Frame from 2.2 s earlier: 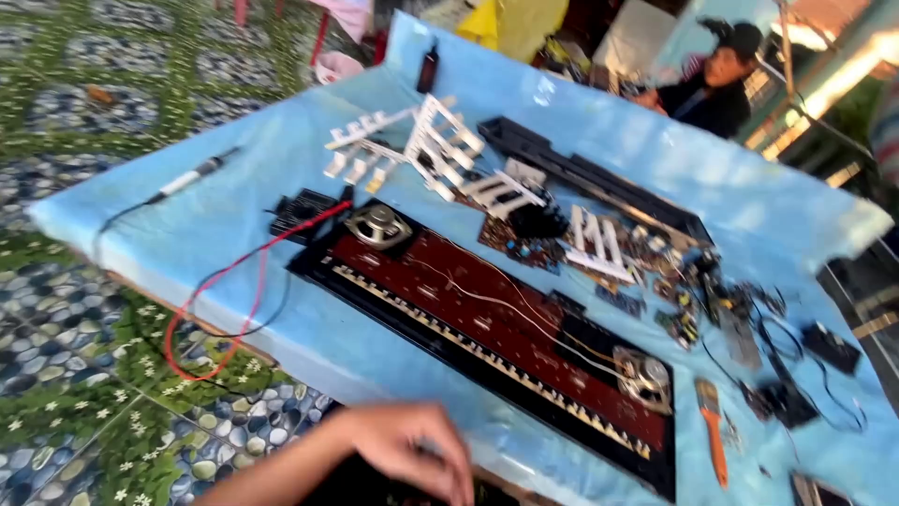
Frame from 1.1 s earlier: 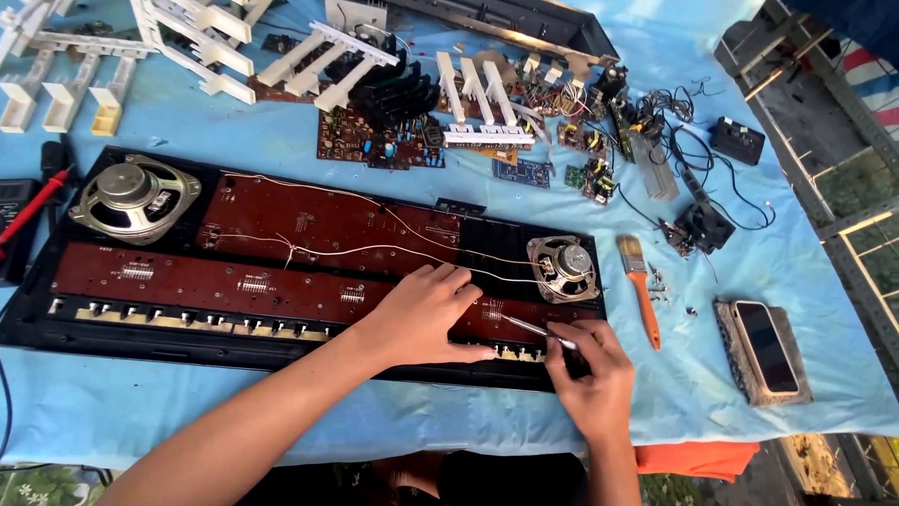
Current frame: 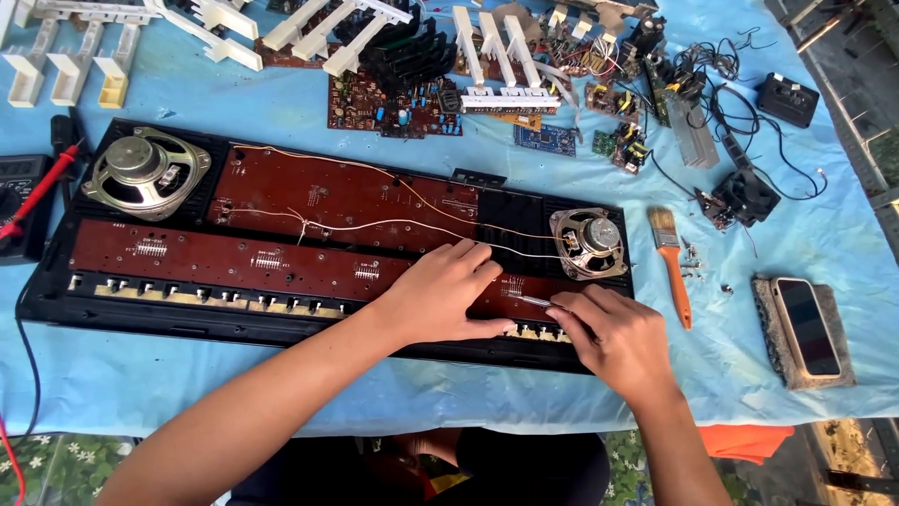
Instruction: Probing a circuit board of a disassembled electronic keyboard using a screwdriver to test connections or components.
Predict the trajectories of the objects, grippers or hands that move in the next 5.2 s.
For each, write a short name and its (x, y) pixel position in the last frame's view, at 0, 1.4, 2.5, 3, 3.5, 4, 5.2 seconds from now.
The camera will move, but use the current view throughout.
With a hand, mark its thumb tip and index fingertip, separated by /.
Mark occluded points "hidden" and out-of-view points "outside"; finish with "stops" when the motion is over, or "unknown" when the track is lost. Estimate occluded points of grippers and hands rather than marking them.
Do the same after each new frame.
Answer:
right hand: (553, 308)/(556, 309) (545, 305)/(562, 311) (544, 307)/(560, 313) (541, 306)/(560, 308) (548, 294)/(570, 294) (543, 305)/(563, 306) (540, 304)/(559, 309)

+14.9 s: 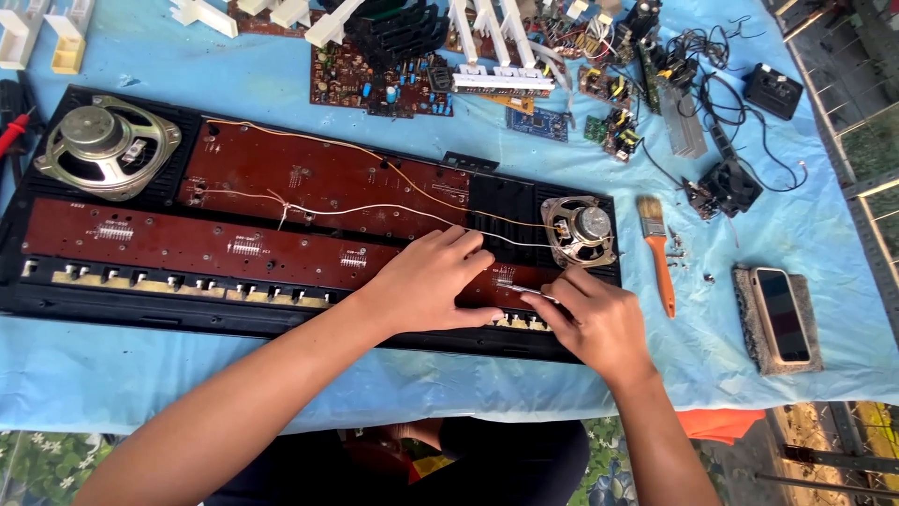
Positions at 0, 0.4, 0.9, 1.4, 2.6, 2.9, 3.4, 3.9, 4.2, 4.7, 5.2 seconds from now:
right hand: (529, 294)/(546, 299) (530, 293)/(547, 299) (529, 293)/(544, 296) (531, 294)/(531, 291) (519, 288)/(529, 293) (517, 288)/(529, 298) (516, 287)/(530, 302) (521, 285)/(530, 289) (520, 283)/(528, 295) stops

